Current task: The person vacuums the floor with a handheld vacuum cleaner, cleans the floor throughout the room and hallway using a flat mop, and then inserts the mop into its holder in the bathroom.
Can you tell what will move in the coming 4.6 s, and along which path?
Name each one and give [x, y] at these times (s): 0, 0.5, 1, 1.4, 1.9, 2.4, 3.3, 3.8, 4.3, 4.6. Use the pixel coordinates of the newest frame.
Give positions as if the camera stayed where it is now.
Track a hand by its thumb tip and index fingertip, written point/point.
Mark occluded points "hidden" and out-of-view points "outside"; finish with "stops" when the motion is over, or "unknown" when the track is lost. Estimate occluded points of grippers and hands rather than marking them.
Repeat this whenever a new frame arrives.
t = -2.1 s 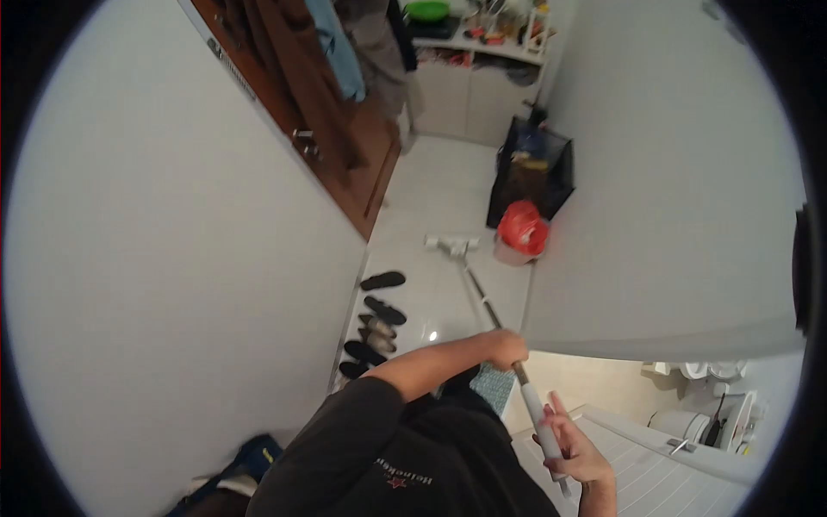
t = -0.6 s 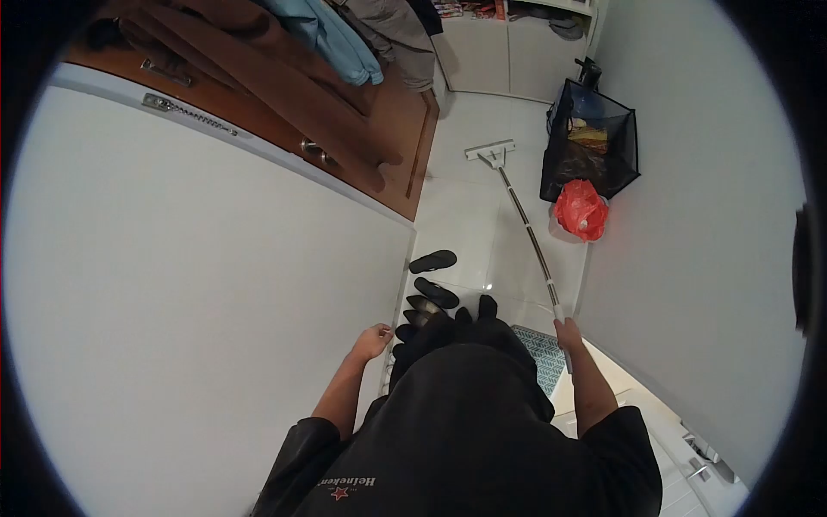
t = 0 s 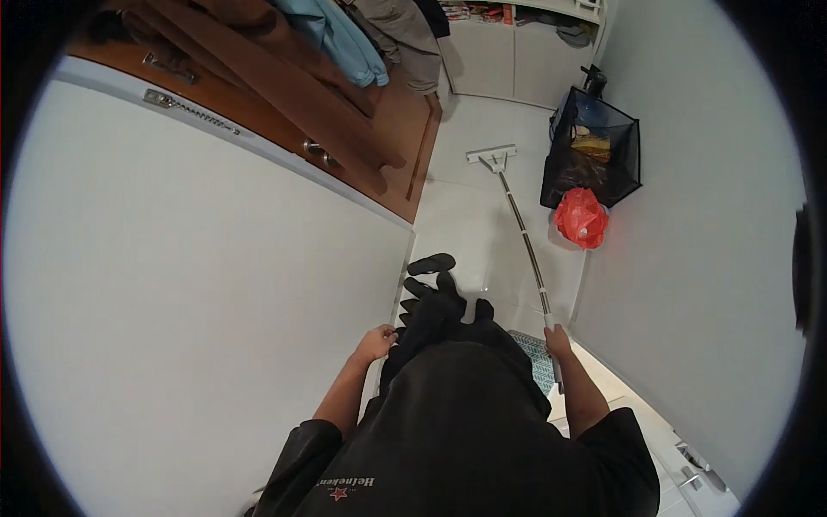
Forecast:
flat mop with metal pole and white grip: [527, 242] [527, 238] [539, 310] [521, 179] [547, 308] [516, 197] [511, 340] [524, 333] [539, 357] [539, 328]
left hand: [397, 337]/[392, 332] [395, 348]/[393, 343] [411, 313]/[408, 308] [393, 343]/[387, 340] [415, 334]/[412, 333] [400, 351]/[398, 350] [373, 419]/[372, 416] [399, 418]/[400, 413] [406, 444]/[404, 443] [457, 446]/[452, 440]
right hand: [546, 328]/[552, 328] [549, 335]/[557, 315] [556, 435]/[568, 417] [527, 230]/[535, 218] [563, 428]/[575, 410] [517, 246]/[529, 234] [513, 427]/[527, 416] [538, 413]/[551, 401] [559, 439]/[571, 427] [551, 368]/[558, 357]

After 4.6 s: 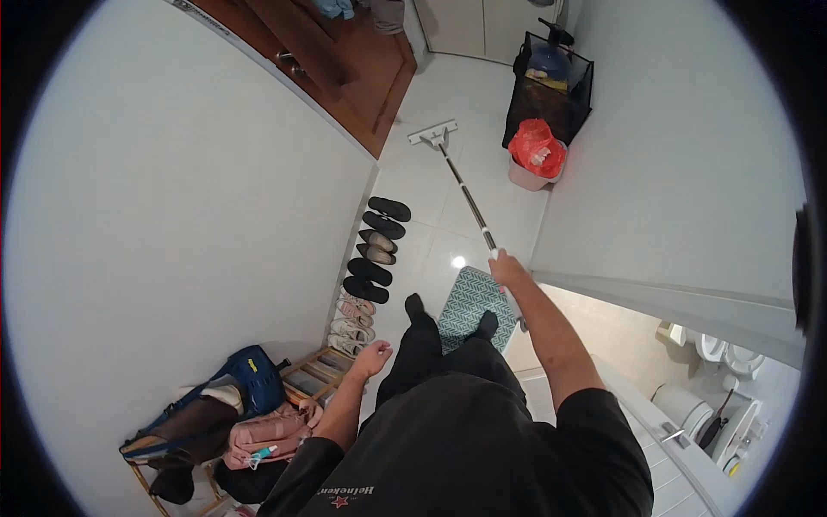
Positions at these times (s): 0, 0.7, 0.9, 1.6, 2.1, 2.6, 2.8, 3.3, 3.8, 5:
flat mop with metal pole and white grip: [479, 220] [508, 305] [483, 259] [464, 357] [352, 350] [306, 404] [329, 401] [372, 346] [427, 239] [482, 245]
left hand: [390, 350]/[386, 346] [396, 368]/[394, 367] [382, 367]/[380, 365] [391, 380]/[388, 373] [401, 328]/[390, 328] [350, 378]/[348, 386] [363, 390]/[361, 392] [395, 341]/[391, 343] [447, 237]/[442, 244] [516, 289]/[517, 287]
right hand: [494, 264]/[503, 258] [542, 388]/[552, 389] [508, 318]/[520, 321] [514, 441]/[520, 421] [300, 412]/[321, 368] [250, 439]/[275, 427] [304, 413]/[315, 408] [359, 337]/[366, 336] [426, 200]/[439, 197] [522, 335]/[527, 339]

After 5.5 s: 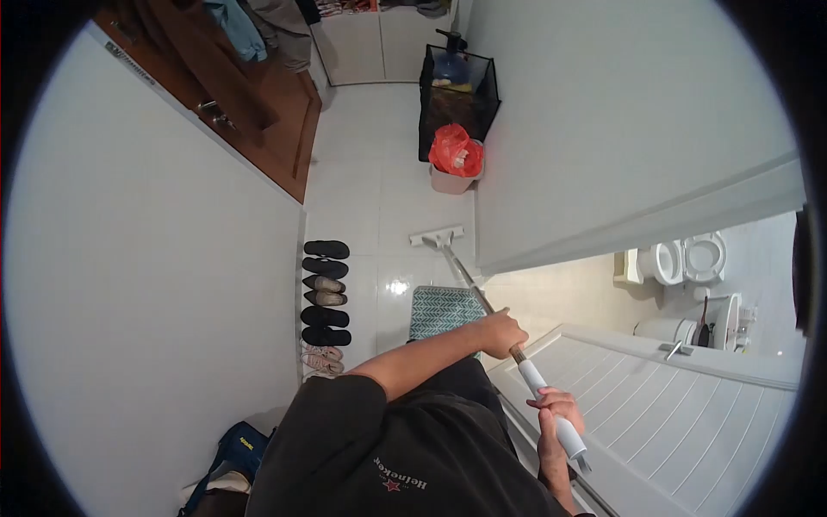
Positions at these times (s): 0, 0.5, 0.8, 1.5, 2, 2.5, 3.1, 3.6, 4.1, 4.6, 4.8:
flat mop with metal pole and white grip: [488, 310] [484, 299] [500, 342] [572, 403] [687, 404] [737, 362] [740, 354] [750, 342] [762, 326] [764, 354] [767, 360]
left hand: [519, 347]/[512, 345] [503, 341]/[493, 335] [522, 382]/[518, 375] [563, 398]/[563, 390] [622, 394]/[640, 368] [467, 307]/[454, 300] [577, 312]/[569, 305] [601, 278]/[593, 272] [624, 246]/[616, 245] [661, 244]/[655, 241] [663, 256]/[658, 252]
right hand: [543, 409]/[546, 408] [518, 392]/[520, 393] [558, 431]/[556, 435] [672, 448]/[668, 446] [744, 421]/[733, 426] [768, 375]/[762, 381] [759, 368]/[755, 375] [761, 353]/[759, 357] [790, 347]/[785, 350] unknown

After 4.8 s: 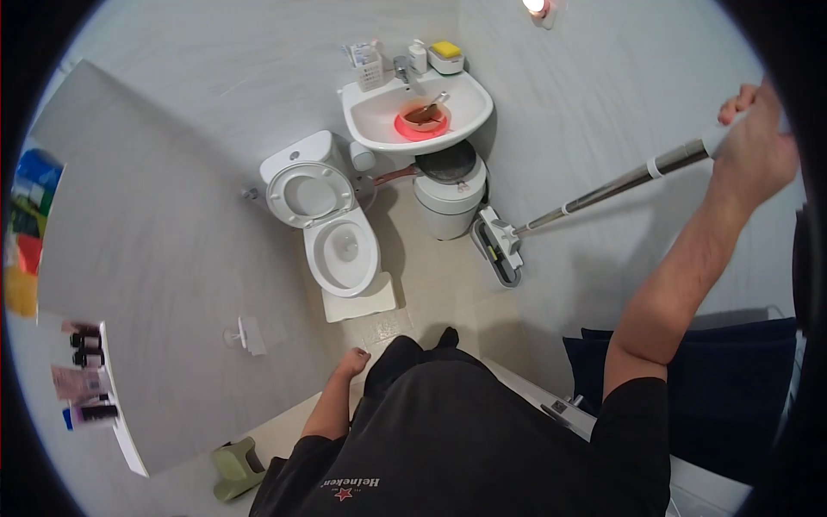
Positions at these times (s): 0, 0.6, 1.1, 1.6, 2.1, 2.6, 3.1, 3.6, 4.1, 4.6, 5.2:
flat mop with metal pole and white grip: [627, 181] [547, 96] [520, 74] [535, 142] [528, 134] [533, 133] [544, 97] [558, 95] [560, 99] [579, 138] [568, 123]
left hand: [368, 355]/[363, 355] [362, 283]/[359, 286] [366, 262]/[364, 266] [364, 266]/[361, 272] [372, 255]/[370, 260] [356, 278]/[353, 284] [370, 264]/[368, 268] [362, 274]/[360, 279] [509, 159]/[511, 143] [587, 160]/[578, 160] [576, 144]/[569, 145]

